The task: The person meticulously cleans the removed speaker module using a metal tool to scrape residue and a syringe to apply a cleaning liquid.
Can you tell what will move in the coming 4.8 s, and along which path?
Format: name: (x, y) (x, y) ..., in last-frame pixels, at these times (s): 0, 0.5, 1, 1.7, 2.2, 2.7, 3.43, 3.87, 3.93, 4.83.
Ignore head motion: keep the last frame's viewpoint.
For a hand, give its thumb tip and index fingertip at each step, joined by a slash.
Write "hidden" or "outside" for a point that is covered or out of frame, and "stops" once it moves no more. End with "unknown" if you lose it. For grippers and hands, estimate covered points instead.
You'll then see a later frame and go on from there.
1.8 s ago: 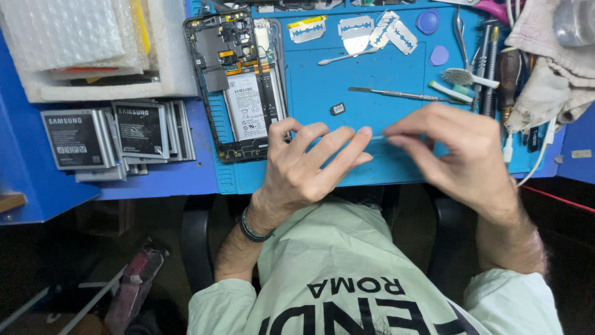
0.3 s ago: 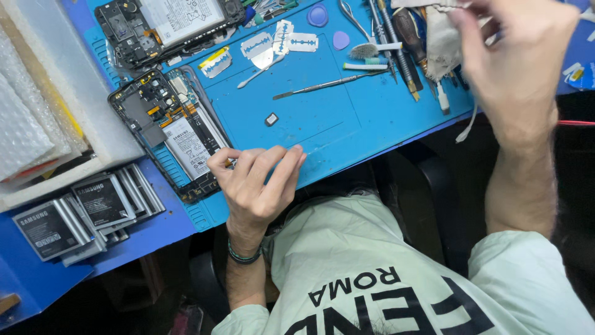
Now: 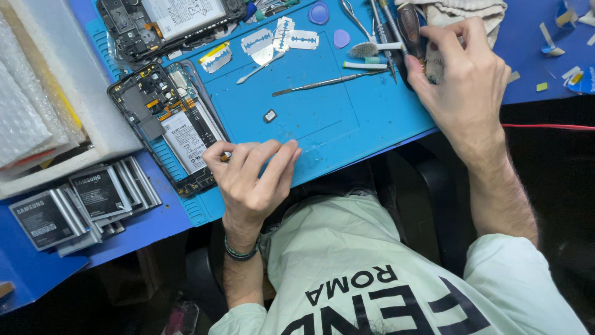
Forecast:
thin syringe with orange needle hub: hidden hidden hidden hidden hidden hidden (448, 29) (509, 32) (515, 28) (362, 156)
stained beige cloth rag: (470, 14) (474, 29) (470, 24) (469, 20) (461, 9) (460, 5) (454, 14) (452, 28) stops
white USB cable: hidden hidden hidden hidden hidden hidden outside (447, 16) (480, 13) (388, 53)
left hand: (299, 144)/(295, 147) (298, 144)/(294, 147) (300, 145)/(294, 146) (298, 145)/(294, 148) (298, 147)/(294, 149) (294, 147)/(288, 149) (295, 149)/(289, 151) (293, 148)/(288, 151) (292, 148)/(288, 152) (276, 145)/(281, 133)
right hand: (409, 56)/(425, 31) (457, 44)/(474, 6) (480, 33)/(479, 7) (509, 39)/outside (470, 6)/(468, 21) (456, 25)/(468, 15) (461, 37)/(477, 33) (517, 36)/(535, 13) (546, 31)/(548, 9) (351, 144)/(332, 129)

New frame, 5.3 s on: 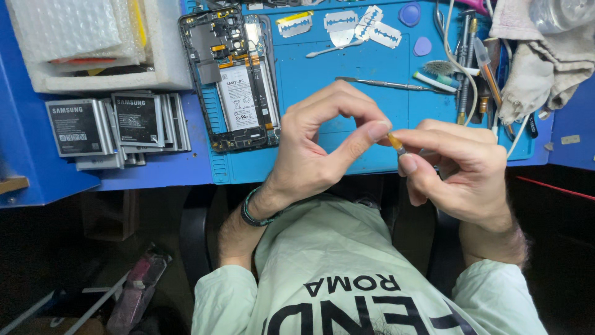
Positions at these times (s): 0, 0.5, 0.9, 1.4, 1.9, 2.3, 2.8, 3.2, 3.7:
thin syringe with orange needle hub: (405, 163) (573, 79) outside (587, 69) (576, 68) (574, 80) (581, 92) outside outside
stained beige cloth rag: (544, 74) (544, 74) (566, 61) (579, 62) (574, 48) (592, 48) (580, 71) stops
left hand: (386, 125)/(381, 130) (339, 125)/(346, 116) (351, 132)/(356, 126) (355, 132)/(361, 127) (357, 132)/(363, 127) (357, 133)/(363, 127) (357, 133)/(363, 124) stops
right hand: (403, 156)/(392, 136) (561, 78)/(571, 67) (553, 59)/(579, 59) (558, 65)/(590, 52) (564, 62)/(551, 72) (530, 76)/(559, 73) (546, 83)/(571, 78) outside (591, 106)/outside

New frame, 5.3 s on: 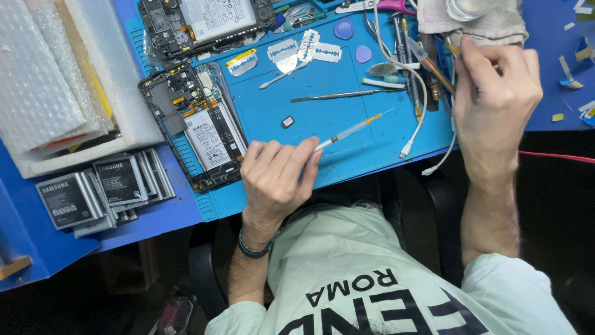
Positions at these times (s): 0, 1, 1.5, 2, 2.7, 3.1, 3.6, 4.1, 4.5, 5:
thin syringe with orange needle hub: (348, 133) (321, 131) (318, 132) (323, 132) (325, 124) (328, 121) (324, 126) (333, 134) (334, 137) (319, 120)
left hand: (319, 149)/(316, 141) (290, 159)/(297, 145) (290, 163)/(296, 148) (294, 160)/(298, 144) (299, 153)/(297, 137) (303, 153)/(296, 136) (302, 155)/(293, 138) (307, 161)/(298, 149) (304, 162)/(297, 152) (296, 155)/(289, 145)

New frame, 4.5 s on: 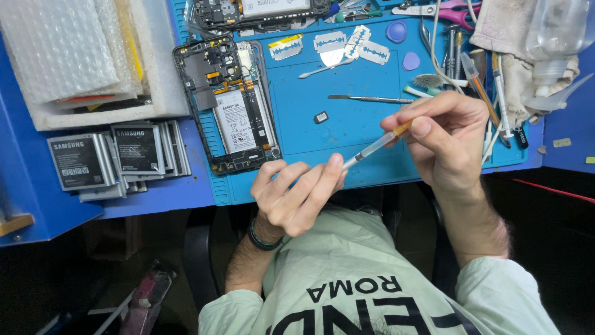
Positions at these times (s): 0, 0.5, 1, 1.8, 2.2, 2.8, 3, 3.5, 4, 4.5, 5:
small black and silver speaker module: (321, 117) (321, 117) (321, 117) (325, 121) (335, 118) (346, 118) (354, 129) (350, 132) (362, 126) (357, 128) (350, 121)
thin syringe with orange needle hub: (374, 147) (360, 127) (366, 129) (418, 102) (400, 112) (398, 98) (411, 100) (408, 97) (422, 93) (415, 89) (454, 95)
left hand: (343, 168)/(338, 157) (335, 159)/(330, 148) (349, 176)/(334, 152) (324, 116)/(313, 123) (328, 117)/(319, 126) (341, 123)/(332, 110) (356, 142)/(347, 107) (353, 139)/(342, 111) (362, 131)/(351, 102) (355, 135)/(350, 112) (346, 126)/(344, 106)
right hand: (414, 121)/(405, 119) (402, 78)/(403, 86) (368, 130)/(357, 126) (397, 93)/(403, 85) (348, 115)/(346, 113) (349, 103)/(353, 116) (357, 113)/(360, 122) (358, 112)/(359, 124) (367, 106)/(369, 119) (378, 112)/(380, 101) (465, 91)/(451, 94)

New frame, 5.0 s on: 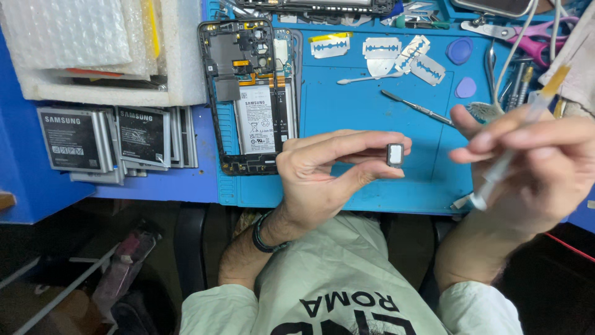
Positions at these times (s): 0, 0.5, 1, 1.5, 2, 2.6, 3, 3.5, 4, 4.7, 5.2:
small black and silver speaker module: (395, 154) (394, 147) (403, 148) (405, 152) stops
thin syringe with orange needle hub: (516, 144) (540, 152) (537, 150) (538, 162) (525, 153) (516, 154) (515, 154) (516, 156) (515, 156) (516, 157) (522, 144)
left hand: (392, 163)/(396, 140) (390, 161)/(397, 128) (400, 165)/(401, 130) (402, 167)/(406, 134) (402, 166)/(405, 135) (405, 170)/(407, 137) (399, 165)/(403, 138) (400, 166)/(404, 138) (399, 166)/(402, 138) (399, 166)/(403, 138) (404, 168)/(408, 138)
right hand: (530, 142)/(514, 142) (561, 162)/(518, 144) (468, 148)/(490, 137) (469, 155)/(489, 146) (461, 152)/(485, 141) (458, 151)/(488, 143) (454, 153)/(485, 146) (453, 154)/(485, 147) (451, 156)/(484, 149) (450, 153)/(483, 152) (462, 148)/(506, 132)

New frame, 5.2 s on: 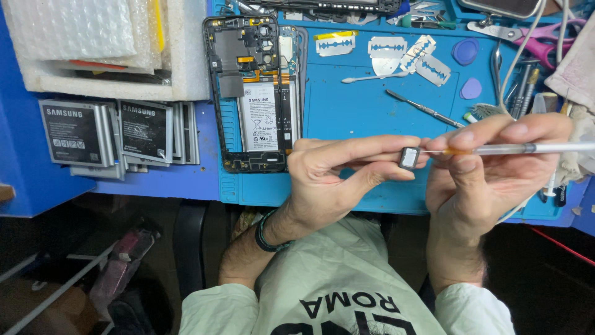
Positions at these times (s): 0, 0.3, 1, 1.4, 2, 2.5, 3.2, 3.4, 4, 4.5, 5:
right hand: (464, 151)/(509, 136) (492, 153)/(497, 140) (479, 154)/(498, 141) (473, 156)/(504, 138) (470, 154)/(501, 141) (468, 157)/(499, 144) (470, 154)/(500, 142) (468, 153)/(499, 142) (473, 156)/(500, 144) stops

